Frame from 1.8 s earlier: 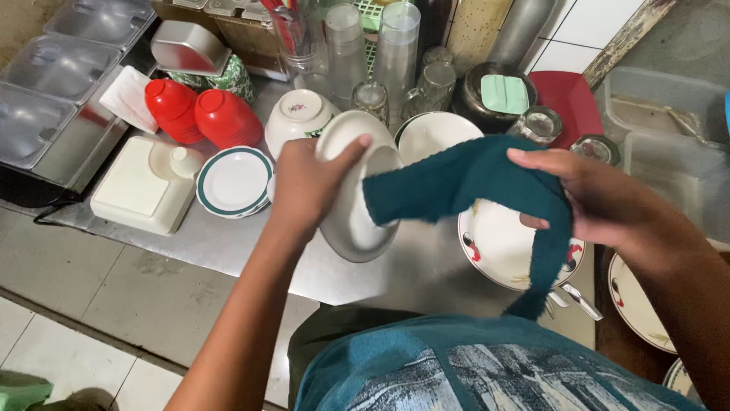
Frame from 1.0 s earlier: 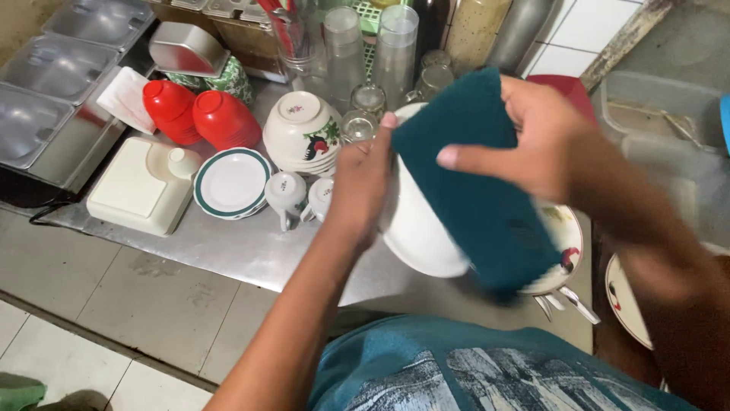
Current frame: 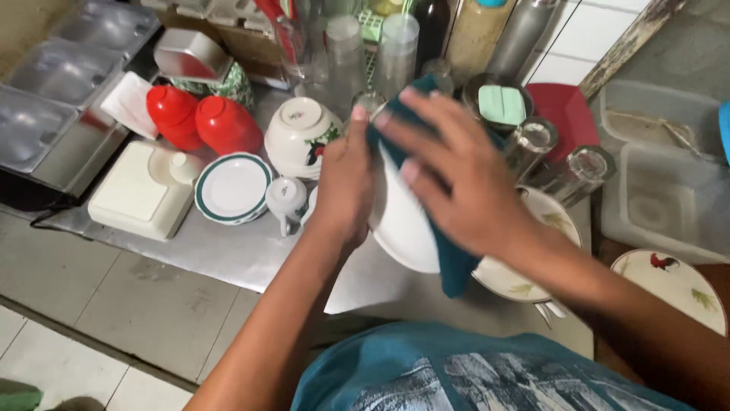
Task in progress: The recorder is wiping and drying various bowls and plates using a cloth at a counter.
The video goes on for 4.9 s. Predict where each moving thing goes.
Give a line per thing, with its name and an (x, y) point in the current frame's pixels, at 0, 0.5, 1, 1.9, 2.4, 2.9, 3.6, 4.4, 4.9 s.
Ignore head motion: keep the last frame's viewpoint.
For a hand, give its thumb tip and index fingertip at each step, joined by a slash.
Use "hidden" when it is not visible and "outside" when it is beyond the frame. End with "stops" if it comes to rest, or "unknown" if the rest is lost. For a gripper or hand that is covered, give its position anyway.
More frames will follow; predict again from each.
white rooster-pattern plate: (411, 200) (414, 183) (396, 163) (417, 218) (432, 178) (437, 184) (421, 123) (415, 169) (418, 161)
dark teal cloth: (445, 205) (460, 206) (438, 198) (471, 201) (524, 207) (523, 176) (499, 169) (456, 190) (458, 184)
left hand: (358, 111)/(387, 156) (361, 107)/(398, 144) (337, 114)/(371, 130) (426, 130)/(391, 189) (348, 119)/(383, 129) (391, 96)/(406, 134) (328, 79)/(369, 84) (361, 120)/(385, 145) (389, 93)/(399, 137)
right hand: (407, 171)/(388, 124) (442, 145)/(433, 88) (421, 185)/(410, 131) (423, 124)/(427, 130) (516, 119)/(476, 136) (500, 96)/(473, 107) (519, 77)/(476, 96) (441, 156)/(434, 112) (459, 154)/(459, 92)

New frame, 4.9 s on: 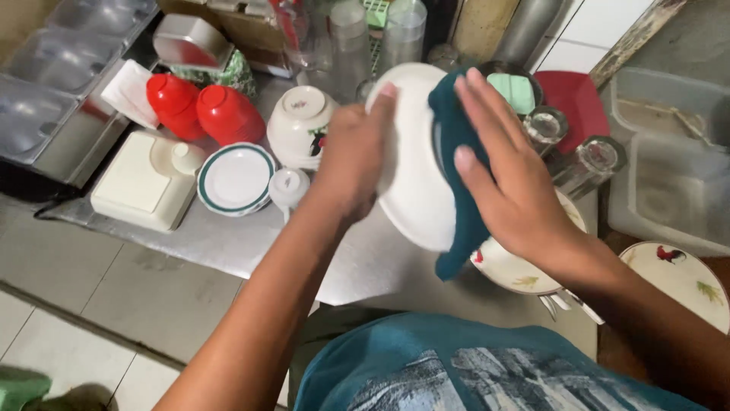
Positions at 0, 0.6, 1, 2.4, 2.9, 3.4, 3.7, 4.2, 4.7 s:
white rooster-pattern plate: (417, 158) (441, 171) (423, 210) (388, 122) (393, 190) (415, 158) (386, 136) (384, 103) (379, 100)
dark teal cloth: (460, 183) (486, 176) (454, 198) (433, 169) (427, 202) (463, 152) (436, 188) (407, 171) (421, 174)
left hand: (386, 87)/(398, 132) (409, 101)/(417, 153) (398, 121)/(420, 159) (318, 72)/(364, 84) (336, 62)/(403, 126) (369, 67)/(413, 120) (296, 82)/(354, 84) (321, 74)/(395, 102) (410, 77)/(408, 145)
right hand: (460, 151)/(460, 86) (494, 115)/(484, 80) (440, 155)/(426, 103) (441, 128)/(440, 69) (392, 148)/(389, 87) (445, 59)/(428, 51) (444, 138)/(441, 88) (387, 158)/(368, 99) (411, 76)/(394, 30)

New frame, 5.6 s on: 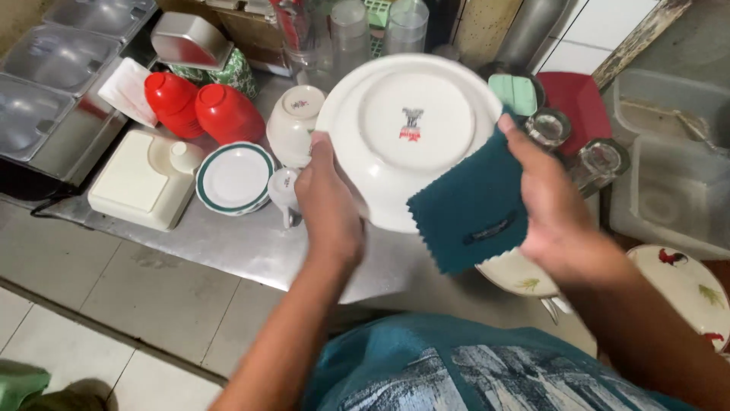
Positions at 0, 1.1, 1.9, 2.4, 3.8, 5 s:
white rooster-pattern plate: (411, 139) (445, 146) (435, 191) (443, 107) (410, 115) (402, 167)
dark teal cloth: (473, 203) (495, 175) (511, 190) (479, 166) (376, 185) (425, 162)
left hand: (317, 136)/(350, 135) (352, 85)/(378, 122) (436, 92)/(439, 134) (342, 101)/(369, 104) (351, 114)/(395, 91) (354, 129)/(407, 116)
right hand: (512, 120)/(470, 121) (542, 78)/(490, 97) (496, 94)/(475, 133) (551, 77)/(499, 77) (368, 237)/(333, 162) (415, 194)/(408, 127)

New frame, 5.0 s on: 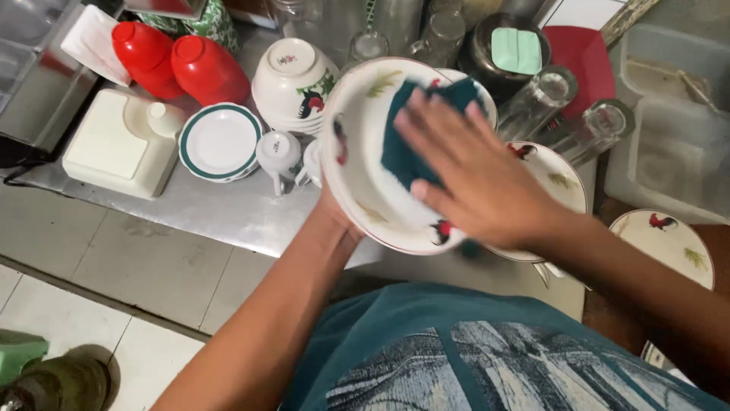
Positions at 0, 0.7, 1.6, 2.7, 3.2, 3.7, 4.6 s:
white rooster-pattern plate: (399, 155) (383, 182) (270, 201) (545, 227) (631, 242) (614, 248) (614, 250)
dark teal cloth: (422, 143) (449, 174) (416, 238) stops
left hand: (346, 115)/(403, 98) (330, 144)/(372, 128) (249, 191)/(291, 177) (363, 255)/(352, 234) (371, 263)/(352, 251) (380, 262)/(366, 247) (383, 266)/(370, 252)
right hand: (414, 187)/(406, 113) (386, 235)/(361, 174) (389, 218)/(382, 211) (613, 300)/(598, 281) (669, 285)/(668, 280) (639, 284)/(628, 281) (624, 290)/(612, 282)

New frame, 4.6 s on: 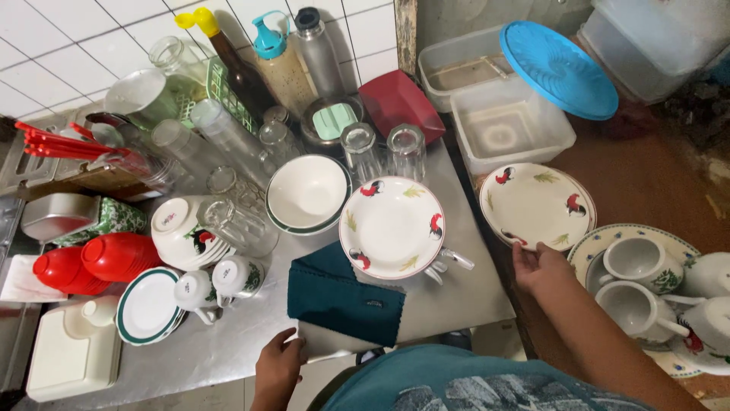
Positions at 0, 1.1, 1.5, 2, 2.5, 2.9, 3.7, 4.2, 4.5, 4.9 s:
dark teal cloth: (342, 297) (342, 297) (342, 297) (353, 288) (349, 295) (338, 266) (303, 296) (327, 310) (249, 334) (207, 331)
left hand: (299, 342)/(294, 333) (302, 353)/(306, 344) (269, 376)/(276, 361) outside outside outside outside outside outside outside
right hand: (542, 243)/(531, 241) (543, 241)/(536, 248) (371, 326)/(368, 314) (312, 338)/(292, 299) (304, 350)/(300, 320) (289, 306)/(283, 266) (253, 347)/(239, 313) (285, 373)/(259, 348) (219, 399)/(182, 388) (170, 392)/(138, 379)

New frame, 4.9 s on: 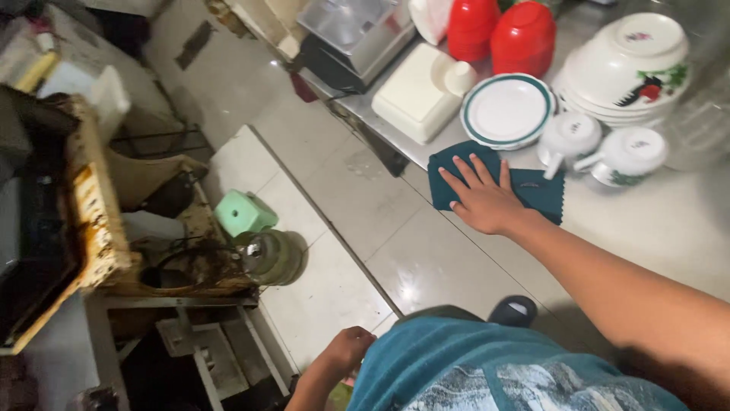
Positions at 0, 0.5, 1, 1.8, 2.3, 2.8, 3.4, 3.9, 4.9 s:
dark teal cloth: (493, 185) (483, 175) (662, 332) (693, 367) outside outside outside outside outside
left hand: (371, 335)/(375, 339) (371, 358)/(370, 358) (404, 298)/(402, 303) (461, 301)/(451, 304) outside outside outside outside outside
right hand: (454, 204)/(443, 169) (456, 206)/(447, 165) (603, 341)/(624, 291) (713, 410)/(725, 355) outside outside outside outside outside

